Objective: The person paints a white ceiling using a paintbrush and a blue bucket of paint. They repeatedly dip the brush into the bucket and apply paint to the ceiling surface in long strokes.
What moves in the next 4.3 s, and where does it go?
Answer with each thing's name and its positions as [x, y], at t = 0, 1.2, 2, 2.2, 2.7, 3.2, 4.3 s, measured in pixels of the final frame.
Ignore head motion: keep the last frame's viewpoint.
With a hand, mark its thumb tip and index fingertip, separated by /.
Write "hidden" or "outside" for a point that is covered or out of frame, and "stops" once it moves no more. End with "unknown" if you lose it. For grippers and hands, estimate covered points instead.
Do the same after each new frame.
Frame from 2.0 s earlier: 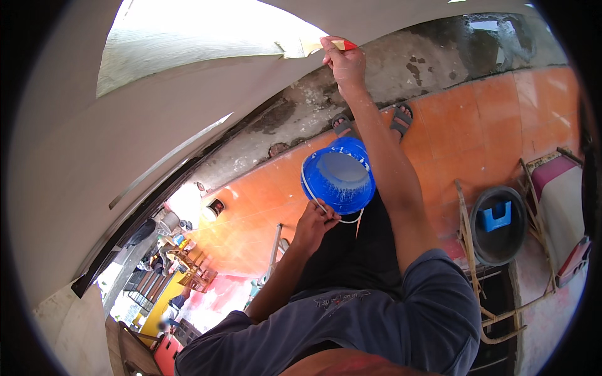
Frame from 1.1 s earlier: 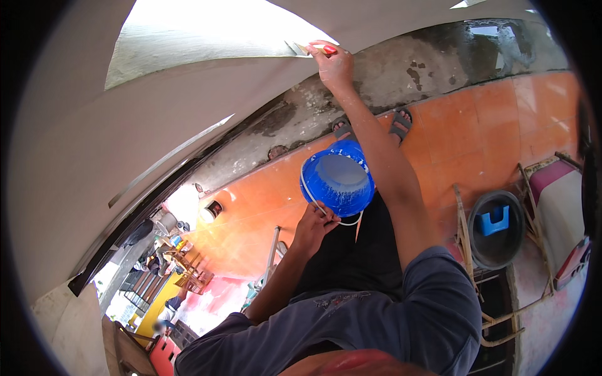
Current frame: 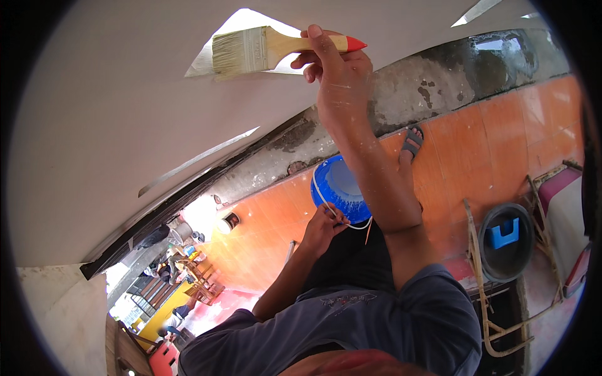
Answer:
wooden paintbrush with red tip: [280, 46] [247, 50] [344, 72] [325, 67] [312, 71] [311, 65] [300, 62]
right hand: [311, 35]/[305, 41] [276, 38]/[271, 45] [342, 68]/[347, 72] [323, 63]/[327, 65] [334, 59]/[329, 64] [308, 61]/[313, 56] [308, 55]/[309, 55]

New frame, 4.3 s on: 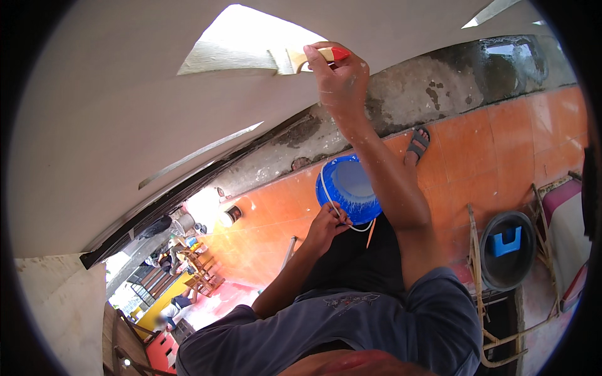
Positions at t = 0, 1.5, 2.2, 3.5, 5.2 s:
wooden paintbrush with red tip: [303, 58] [261, 49] [244, 26] [233, 25] [326, 56]
right hand: [312, 51]/[313, 51] [257, 46]/[264, 39] [275, 21]/[267, 26] [258, 21]/[246, 27] [328, 57]/[330, 54]

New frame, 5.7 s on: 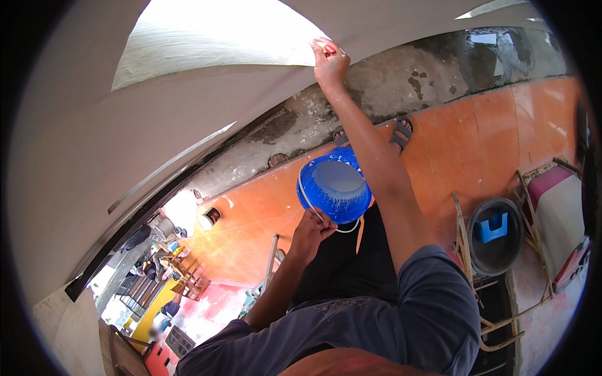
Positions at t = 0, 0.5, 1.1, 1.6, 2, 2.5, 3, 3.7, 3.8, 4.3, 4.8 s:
wooden paintbrush with red tip: [318, 46] [301, 41] [318, 50] [325, 54] [320, 46] [299, 46] [247, 16] [274, 34] [292, 41] [308, 48] [342, 63]
left hand: [318, 222]/[323, 213] [320, 221]/[322, 211] [319, 221]/[323, 212] [316, 221]/[317, 210] [318, 218]/[322, 210] [317, 218]/[321, 211] [323, 221]/[324, 213] [328, 225]/[328, 214] [329, 220]/[329, 212] [330, 213]/[329, 209] [332, 215]/[332, 208]
right hand: [313, 46]/[316, 43] [306, 46]/[309, 42] [317, 50]/[320, 47] [321, 52]/[324, 50] [318, 46]/[323, 48] [302, 38]/[305, 38] [276, 9]/[267, 9] [295, 22]/[291, 24] [310, 32]/[306, 35] [322, 43]/[319, 45] [345, 60]/[345, 61]

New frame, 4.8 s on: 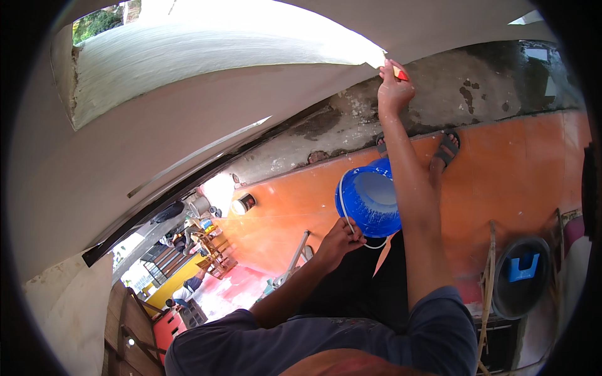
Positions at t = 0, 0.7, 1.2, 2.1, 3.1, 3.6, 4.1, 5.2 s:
wooden paintbrush with red tip: [384, 64] [359, 53] [329, 38] [201, 43] [220, 46] [383, 62] [345, 57] [359, 58]
blue paint bucket: [372, 198] [368, 195] [361, 198] [360, 209] [353, 205] [376, 193] [371, 197] [371, 198]
right hand: [387, 60]/[388, 62] [354, 49]/[359, 46] [357, 41]/[355, 42] [210, 30]/[222, 24] [263, 25]/[264, 34] [392, 54]/[393, 59] [349, 53]/[353, 51] [370, 50]/[370, 53]

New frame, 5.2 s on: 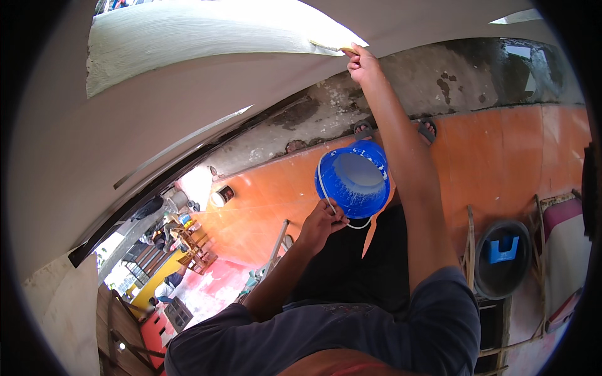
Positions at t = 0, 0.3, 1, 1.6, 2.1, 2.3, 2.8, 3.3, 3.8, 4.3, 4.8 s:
wooden paintbrush with red tip: [341, 50] [365, 55] [334, 35] [342, 30] [306, 12] [269, 2] [178, 13] [237, 3] [344, 44] [345, 47] [290, 32]
blue paint bucket: [353, 180] [353, 180] [349, 178] [343, 180] [342, 184] [339, 187] [335, 190] [337, 192] [348, 184] stops
right hand: [352, 43]/[352, 45] [371, 50]/[371, 54] [327, 33]/[334, 32] [341, 30]/[344, 29] [303, 7]/[309, 11] outside/[269, 6] [177, 14]/[186, 2] [288, 6]/[274, 6] [360, 38]/[356, 39] [347, 47]/[351, 43] [322, 30]/[312, 23]

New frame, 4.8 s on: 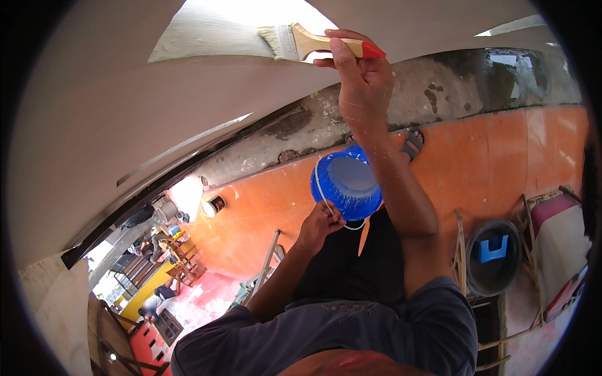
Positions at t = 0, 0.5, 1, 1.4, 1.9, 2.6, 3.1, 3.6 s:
wooden paintbrush with red tip: [312, 43] [349, 73] [343, 71] [262, 63] [360, 68] [318, 44] [358, 68] [331, 42]
blue paint bucket: [347, 183] [346, 183] [347, 182] [351, 179] [350, 182] [342, 185] [340, 178] [326, 194]
left hand: [327, 213]/[334, 208] [330, 208]/[334, 206] [329, 213]/[332, 206] [323, 211]/[329, 208] [323, 211]/[328, 206] [320, 212]/[326, 207] [315, 210]/[323, 203] [308, 217]/[313, 206]
right hand: [340, 44]/[330, 37] [366, 71]/[359, 70] [347, 70]/[345, 67] [272, 77]/[273, 60] [365, 69]/[363, 67] [326, 44]/[327, 40] [365, 65]/[363, 66] [370, 44]/[360, 37]

